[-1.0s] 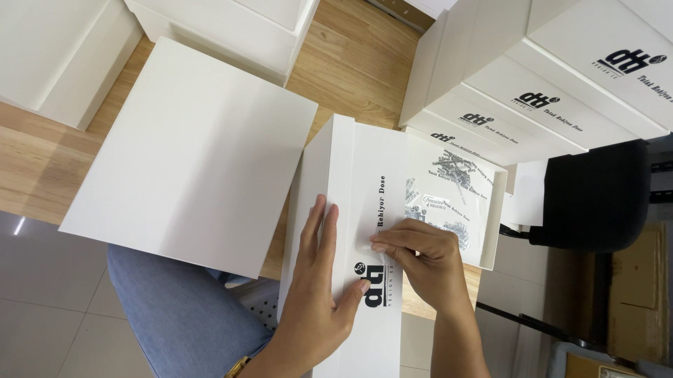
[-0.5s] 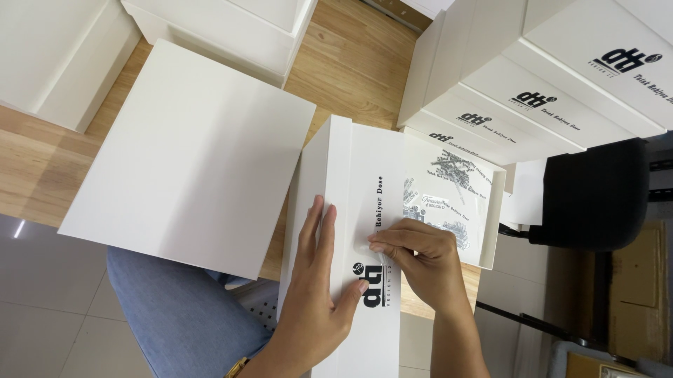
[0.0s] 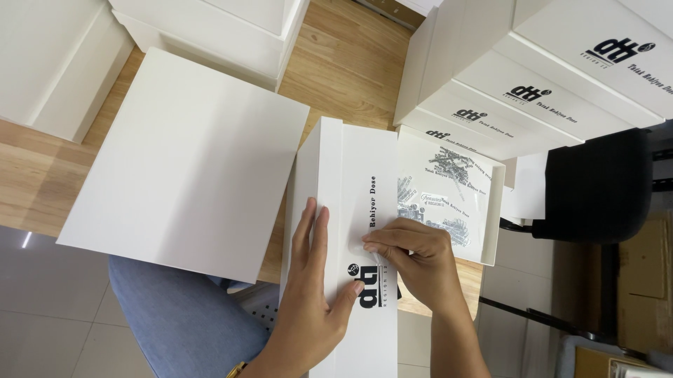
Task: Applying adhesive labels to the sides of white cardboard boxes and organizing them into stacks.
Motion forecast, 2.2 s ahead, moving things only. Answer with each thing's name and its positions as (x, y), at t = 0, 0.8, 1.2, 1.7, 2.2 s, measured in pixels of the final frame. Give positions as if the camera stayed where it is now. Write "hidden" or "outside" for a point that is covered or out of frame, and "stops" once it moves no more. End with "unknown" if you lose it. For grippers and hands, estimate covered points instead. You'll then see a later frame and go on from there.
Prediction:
clear label transfer film: (377, 255) (377, 253) (376, 252) (374, 252) (374, 239)

